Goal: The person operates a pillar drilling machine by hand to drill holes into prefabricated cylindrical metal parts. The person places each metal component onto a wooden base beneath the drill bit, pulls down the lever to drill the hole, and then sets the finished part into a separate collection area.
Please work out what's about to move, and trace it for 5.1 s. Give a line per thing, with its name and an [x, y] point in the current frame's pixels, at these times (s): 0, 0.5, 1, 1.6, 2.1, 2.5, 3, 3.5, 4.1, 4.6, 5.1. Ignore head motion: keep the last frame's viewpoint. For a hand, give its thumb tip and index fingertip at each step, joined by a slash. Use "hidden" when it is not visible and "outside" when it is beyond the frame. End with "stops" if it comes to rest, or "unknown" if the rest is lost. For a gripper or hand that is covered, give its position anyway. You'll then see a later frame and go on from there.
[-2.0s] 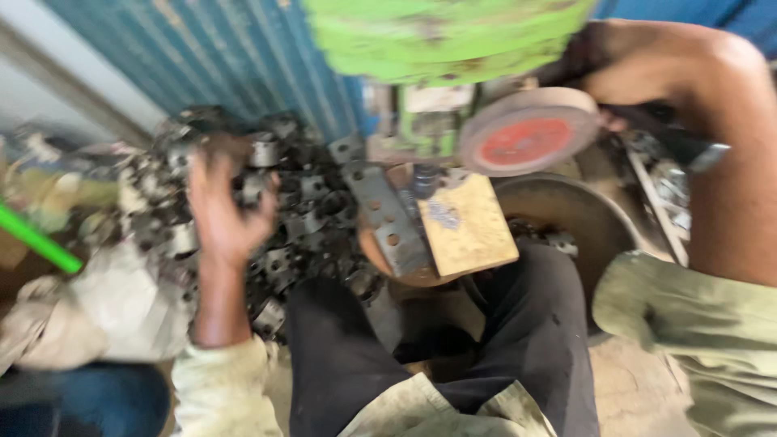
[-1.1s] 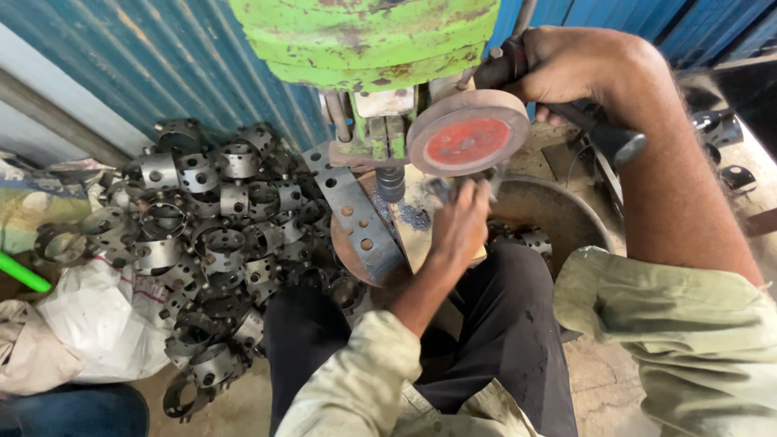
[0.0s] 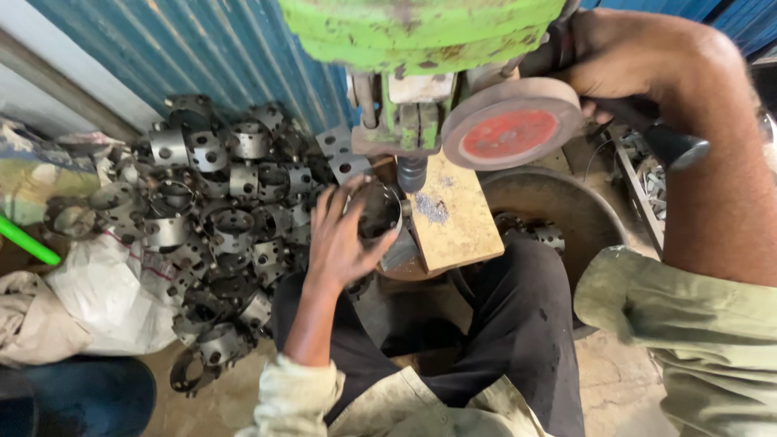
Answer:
drill press feed lever with black grips: [559, 46] [564, 52] [568, 57] [569, 60] [568, 65] [563, 57] [566, 56] [560, 65] [571, 67] stops
left hand: [392, 233]/[370, 186] [398, 223]/[385, 176] [398, 225]/[384, 177] [399, 224]/[383, 178] [400, 226]/[386, 177] [397, 227]/[385, 179] [398, 226]/[384, 177] [398, 226]/[383, 178] [401, 225]/[377, 169] [403, 229]/[382, 176] [404, 229]/[382, 179]
right hand: [559, 88]/[559, 97] [547, 106]/[568, 75] [537, 100]/[576, 32] [535, 107]/[574, 44] [526, 92]/[580, 23] [525, 96]/[554, 37] [541, 115]/[556, 45] [508, 93]/[555, 32] [521, 94]/[592, 35] [531, 79]/[565, 24] [521, 86]/[564, 24]

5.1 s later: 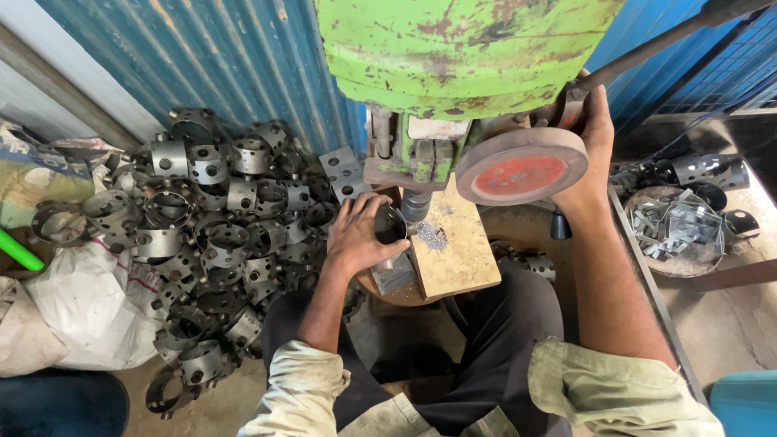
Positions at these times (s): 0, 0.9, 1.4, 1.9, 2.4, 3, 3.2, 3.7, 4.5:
right hand: [528, 120]/[569, 67] [531, 118]/[570, 67] [526, 117]/[570, 69] [530, 135]/[549, 116] [531, 134]/[544, 121] [540, 127]/[572, 105] [542, 134]/[549, 112] [528, 105]/[559, 99] [519, 134]/[538, 84]

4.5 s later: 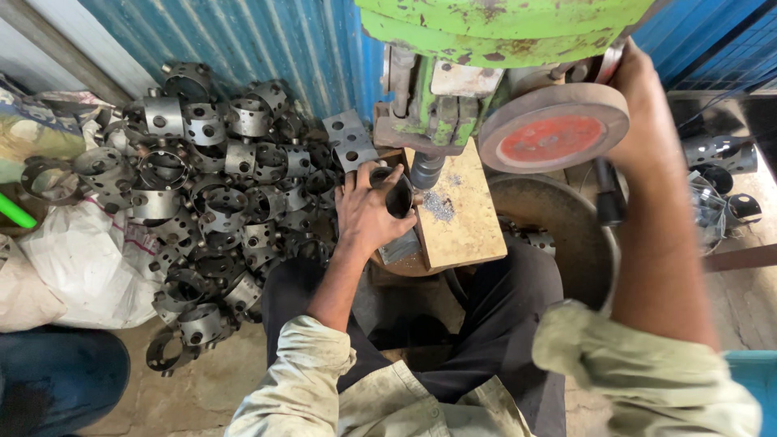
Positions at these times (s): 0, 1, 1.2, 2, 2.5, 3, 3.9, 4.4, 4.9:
drill press feed lever with black grips: [609, 61] [609, 67] [613, 65] [607, 59] [608, 59] [606, 61] [605, 61] [601, 59] [589, 50]
left hand: [413, 216]/[400, 167] [411, 217]/[396, 169] [412, 216]/[395, 169] [414, 214]/[399, 168] [413, 215]/[399, 169] [413, 215]/[400, 169] [413, 217]/[400, 169] [412, 218]/[398, 172] [403, 208]/[359, 173]
right hand: [551, 97]/[575, 40] [599, 57]/[603, 26] [595, 58]/[599, 37] [564, 70]/[599, 23] [563, 69]/[598, 25] [561, 69]/[602, 25] [567, 67]/[598, 20] [574, 43]/[582, 25] [585, 82]/[577, 86]

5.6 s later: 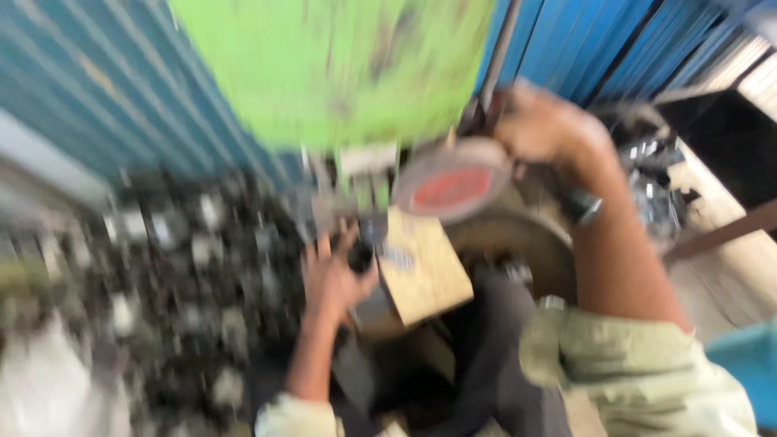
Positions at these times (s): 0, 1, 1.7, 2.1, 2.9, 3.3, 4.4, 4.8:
drill press feed lever with black grips: [483, 114] [501, 110] [511, 115] [508, 123] [508, 126] [509, 119] [501, 113] [513, 112]
left hand: [375, 263]/[356, 223] [381, 274]/[358, 231] [384, 276]/[360, 232] [379, 279]/[358, 236] [381, 279]/[358, 235] [379, 276]/[358, 234] stops
right hand: [492, 141]/[486, 137] [478, 146]/[497, 123] [471, 147]/[492, 109] [474, 131]/[485, 101] [477, 130]/[491, 97] [497, 119]/[495, 99] [500, 103]/[489, 101] [499, 120]/[501, 105]

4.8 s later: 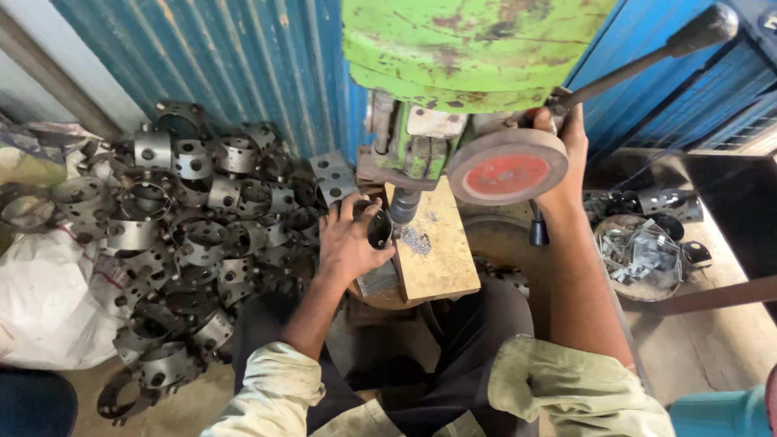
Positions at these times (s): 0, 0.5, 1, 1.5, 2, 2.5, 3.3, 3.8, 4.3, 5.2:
left hand: [390, 248]/[376, 203] [391, 251]/[379, 205] [389, 252]/[376, 205] [387, 234]/[355, 196] [393, 250]/[378, 206] stops
right hand: [541, 115]/[545, 101] [545, 110]/[547, 93] [535, 102]/[524, 89] [545, 92]/[541, 117] [541, 96]/[529, 107] [540, 95]/[528, 102] [536, 106]/[539, 94] stops

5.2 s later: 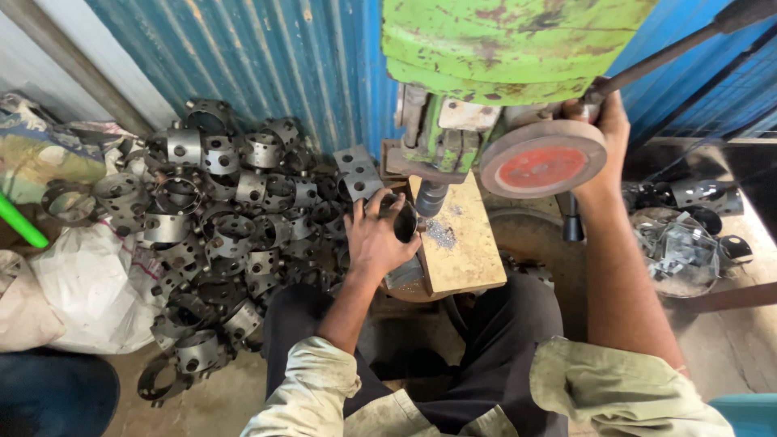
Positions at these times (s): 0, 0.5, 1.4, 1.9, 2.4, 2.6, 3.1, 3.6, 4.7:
perforated cylindrical metal ring: [398, 218] [397, 219] [398, 219] [399, 218] [398, 220] [398, 219] [395, 221] [384, 237] hidden
left hand: [417, 238]/[400, 197] [416, 233]/[399, 197] [416, 236]/[397, 197] [416, 236]/[397, 197] [416, 235]/[398, 197] [417, 236]/[397, 198] [415, 238]/[395, 196] [397, 263]/[388, 210] [508, 367]/[525, 353]
right hand: [576, 93]/[579, 82] [575, 91]/[573, 97] [575, 93]/[580, 80] [573, 92]/[581, 78] [572, 95]/[581, 80] [570, 95]/[579, 79] [574, 87]/[577, 89] [587, 81]/[590, 96] [589, 70]/[575, 92]

